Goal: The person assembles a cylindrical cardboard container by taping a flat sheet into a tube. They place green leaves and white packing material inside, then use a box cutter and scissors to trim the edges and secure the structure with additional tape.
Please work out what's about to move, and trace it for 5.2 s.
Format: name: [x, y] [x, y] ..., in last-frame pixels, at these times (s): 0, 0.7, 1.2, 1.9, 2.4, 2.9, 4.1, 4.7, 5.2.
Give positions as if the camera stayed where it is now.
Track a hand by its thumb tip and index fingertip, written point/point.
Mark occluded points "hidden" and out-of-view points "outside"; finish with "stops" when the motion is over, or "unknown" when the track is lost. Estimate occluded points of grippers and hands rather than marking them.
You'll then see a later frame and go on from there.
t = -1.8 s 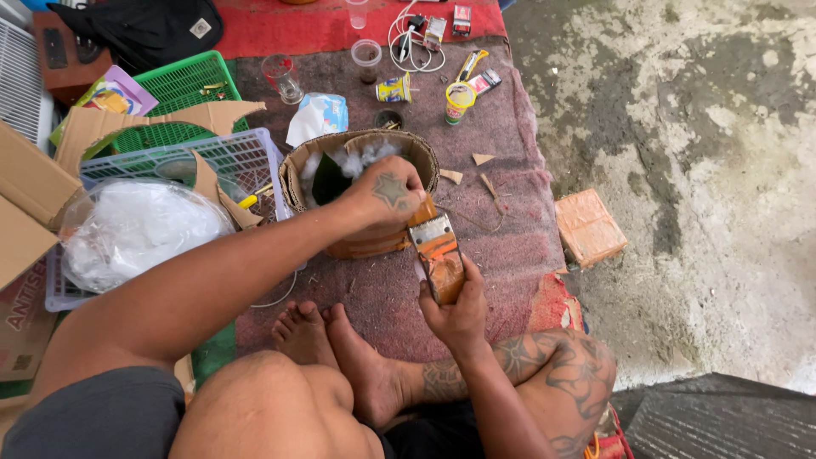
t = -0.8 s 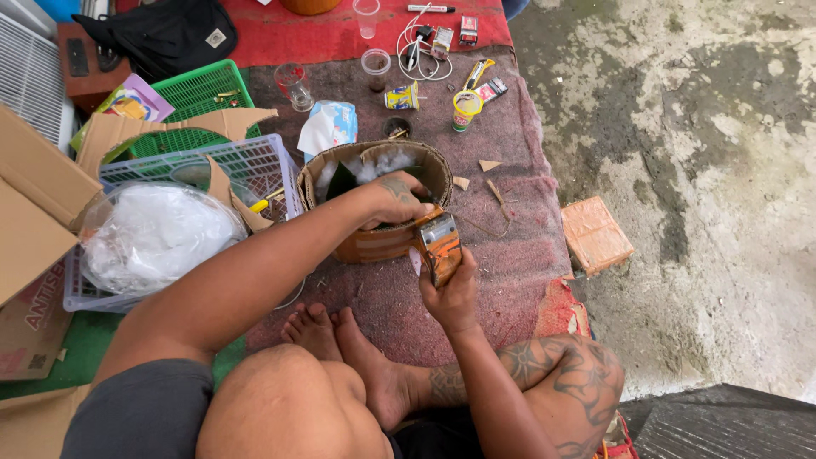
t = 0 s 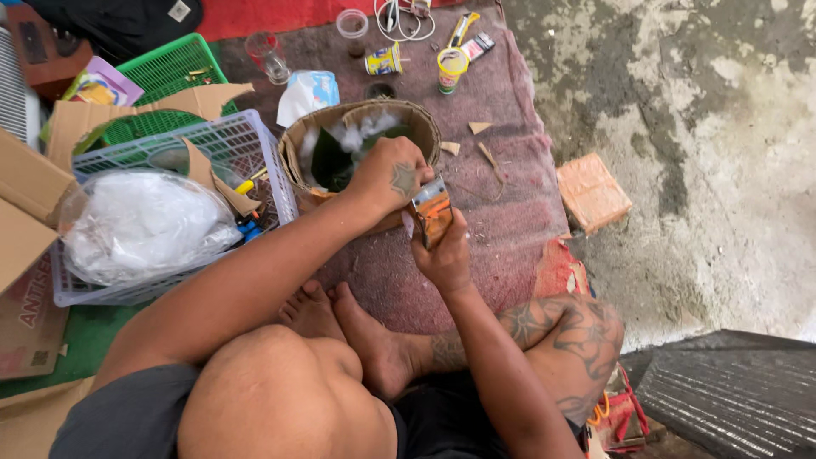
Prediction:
taped cardboard tube: [357, 166] [357, 162] [366, 183] [371, 231] [371, 227] [377, 224] [387, 241] [379, 227] [377, 225]
orange tape dispenser: [432, 212] [426, 222] [428, 211] [398, 179] [408, 210] [438, 270] [463, 288] stops
left hand: [433, 173]/[424, 173] [431, 172]/[418, 167] [440, 172]/[406, 148] [409, 135]/[379, 136] [400, 125]/[376, 142] [379, 121]/[361, 141] [397, 190]/[403, 168] [397, 269]/[449, 225] [419, 293]/[456, 249]
right hand: [418, 230]/[451, 207] [412, 235]/[443, 210] [421, 240]/[455, 205] [377, 213]/[417, 153] [402, 234]/[405, 201] [434, 302]/[436, 260] [461, 318]/[467, 284] stops

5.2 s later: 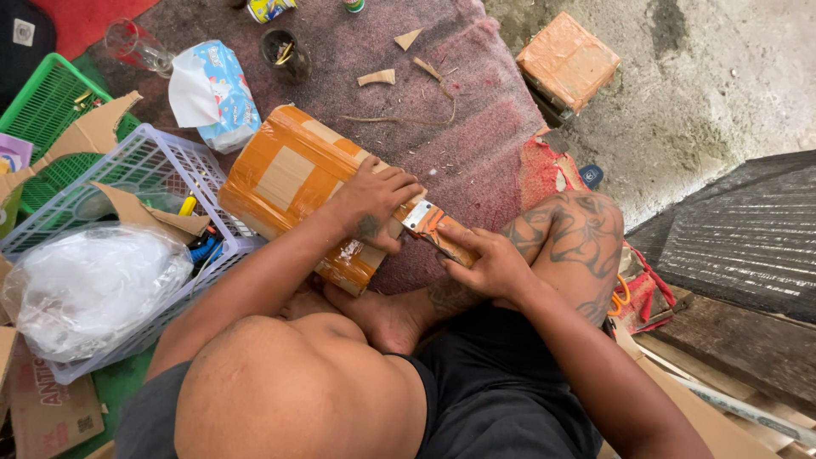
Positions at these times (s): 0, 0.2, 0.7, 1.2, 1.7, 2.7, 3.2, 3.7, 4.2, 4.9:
orange tape dispenser: [439, 231] [440, 233] [447, 244] [436, 238] [437, 239] [455, 220] [486, 167] [486, 180] stops
left hand: [396, 247]/[419, 187] [396, 246]/[417, 189] [400, 243]/[418, 190] [402, 242]/[420, 190] [398, 244]/[415, 215] [398, 236]/[417, 210] [392, 233]/[411, 209] [393, 234]/[412, 205] [395, 240]/[416, 204] [399, 243]/[400, 207]
right hand: [446, 266]/[439, 227] [448, 268]/[443, 229] [457, 278]/[449, 237] [453, 266]/[441, 231] [449, 267]/[435, 229] [443, 221]/[443, 220] [479, 198]/[472, 157] [425, 206]/[418, 201] [413, 212]/[406, 208] [396, 224]/[399, 218]

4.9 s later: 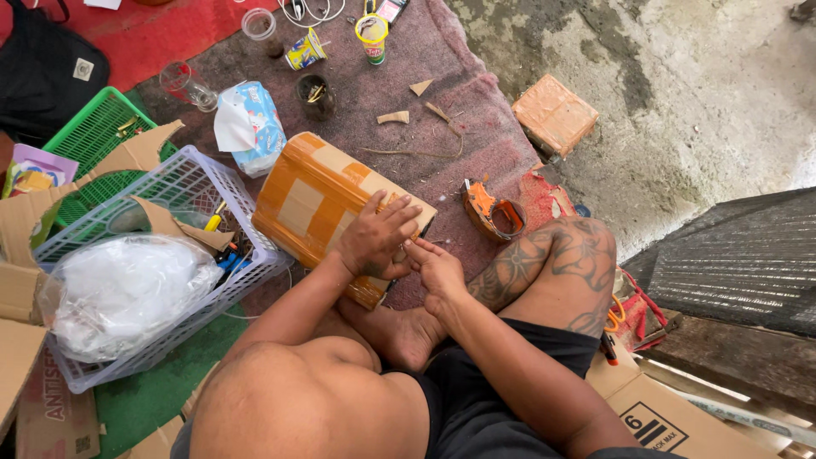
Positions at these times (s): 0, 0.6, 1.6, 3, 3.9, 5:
taped cardboard tube: [339, 217] [343, 213] [358, 196] [347, 200] [366, 209] [370, 215]
orange-handled scissors: [613, 316] [613, 316] hidden [456, 214] [426, 201] [344, 121]
left hand: [413, 260]/[416, 226] [426, 249]/[429, 210] [416, 264]/[411, 220] [424, 233]/[435, 217] [333, 120]/[327, 124] [341, 132]/[343, 139]
right hand: [408, 245]/[410, 241] [420, 223]/[420, 225] [570, 186]/[575, 187] [443, 223]/[446, 209] [437, 211]/[448, 212] [357, 135]/[371, 137]

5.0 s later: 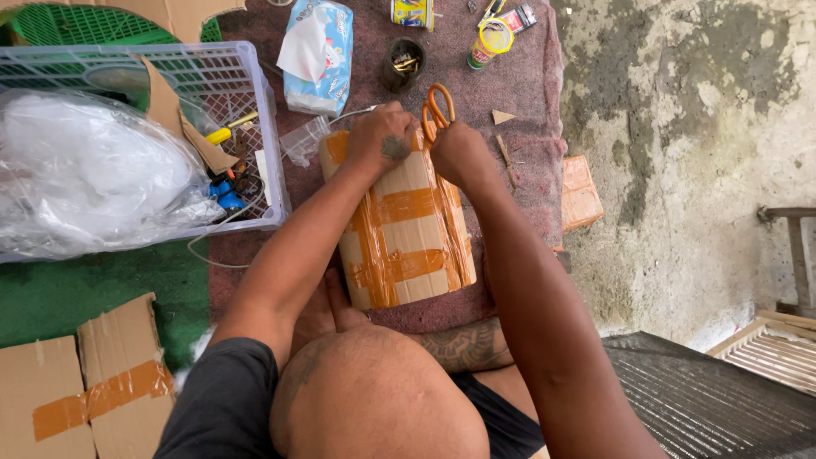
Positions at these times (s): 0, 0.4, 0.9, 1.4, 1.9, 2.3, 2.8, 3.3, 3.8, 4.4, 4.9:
orange-handled scissors: [440, 117] [453, 194] [462, 290] [441, 203] [453, 124] [454, 151] [470, 238] [485, 301] [453, 209] [444, 171] [496, 326]
left hand: [420, 120]/[415, 125] [424, 121]/[412, 129] [422, 122]/[416, 125] [424, 124]/[421, 127] [413, 77]/[421, 123] [427, 111]/[406, 134] [425, 132]/[411, 131] [421, 134]/[411, 130] [431, 132]/[420, 133] [428, 126]/[418, 130] [431, 160]/[430, 152]
right hand: [432, 131]/[441, 139] [449, 208]/[458, 216] [467, 307]/[472, 308] [459, 211]/[456, 202] [459, 132]/[462, 129] [467, 146]/[458, 145] [489, 240]/[478, 230] [484, 315]/[485, 311] [451, 224]/[457, 239] [444, 187]/[453, 199] [487, 336]/[486, 332]

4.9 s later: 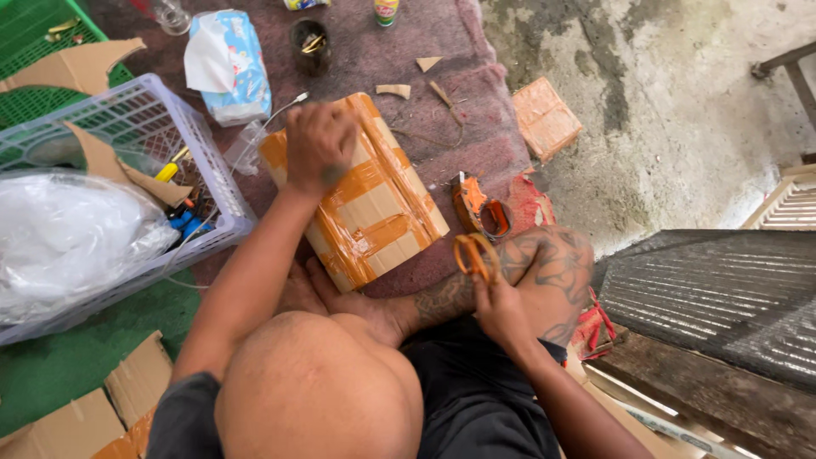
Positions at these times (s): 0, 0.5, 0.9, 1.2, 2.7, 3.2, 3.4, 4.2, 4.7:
taped cardboard tube: [356, 191] [349, 176] [333, 171] [299, 152] [370, 164] [327, 172] [340, 174] [361, 186] [361, 186]
orange tape dispenser: [477, 208] [477, 208] [477, 208] [477, 208] [477, 208] [477, 208] [477, 208] [488, 204] [499, 134]
orange-handled scissors: [478, 263] [526, 177] [511, 182] stops
left hand: [360, 127]/[355, 119] [418, 244]/[422, 214] [357, 195]/[371, 164] [325, 120]/[337, 109] [355, 237]/[289, 175] [362, 225]/[334, 192] [364, 236]/[351, 195] [441, 222]/[453, 158] [497, 72]/[486, 69]
right hand: [476, 275]/[476, 273] [514, 188]/[523, 178] [504, 192]/[508, 171] [494, 189]/[509, 164] [422, 171]/[414, 155] [414, 138]/[403, 134] [436, 152]/[440, 144] [493, 230]/[504, 215] [494, 178]/[525, 127]

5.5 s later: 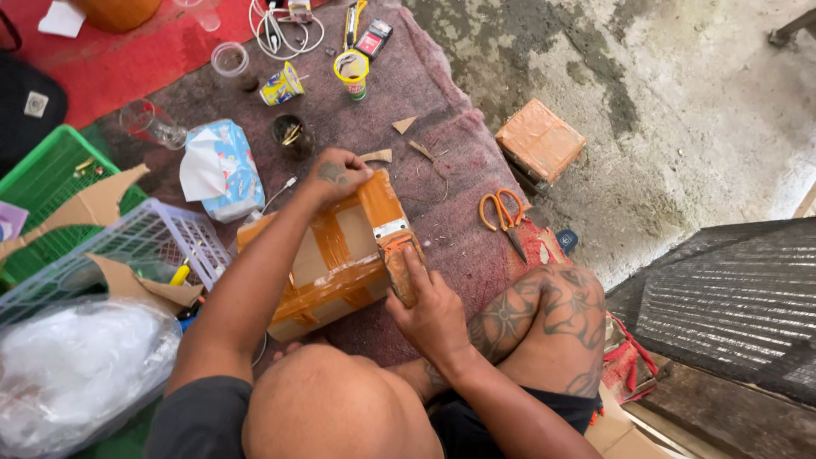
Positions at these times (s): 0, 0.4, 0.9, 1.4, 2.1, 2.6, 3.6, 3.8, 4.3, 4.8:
orange tape dispenser: [400, 259] [405, 253] [405, 254] [406, 255] [408, 260] [408, 260] [415, 272] [420, 280] stops
left hand: [377, 170]/[370, 173] [384, 173]/[378, 175] [385, 175]/[376, 176] [384, 176]/[372, 155] [367, 193]/[391, 178] [378, 259]/[367, 178] [386, 284]/[356, 196] stops
right hand: [390, 296]/[410, 244] [394, 292]/[416, 240] [395, 293]/[416, 240] [395, 294]/[418, 241] [399, 296]/[422, 254] [401, 296]/[419, 256] [407, 305]/[423, 258] [412, 314]/[427, 266] stops

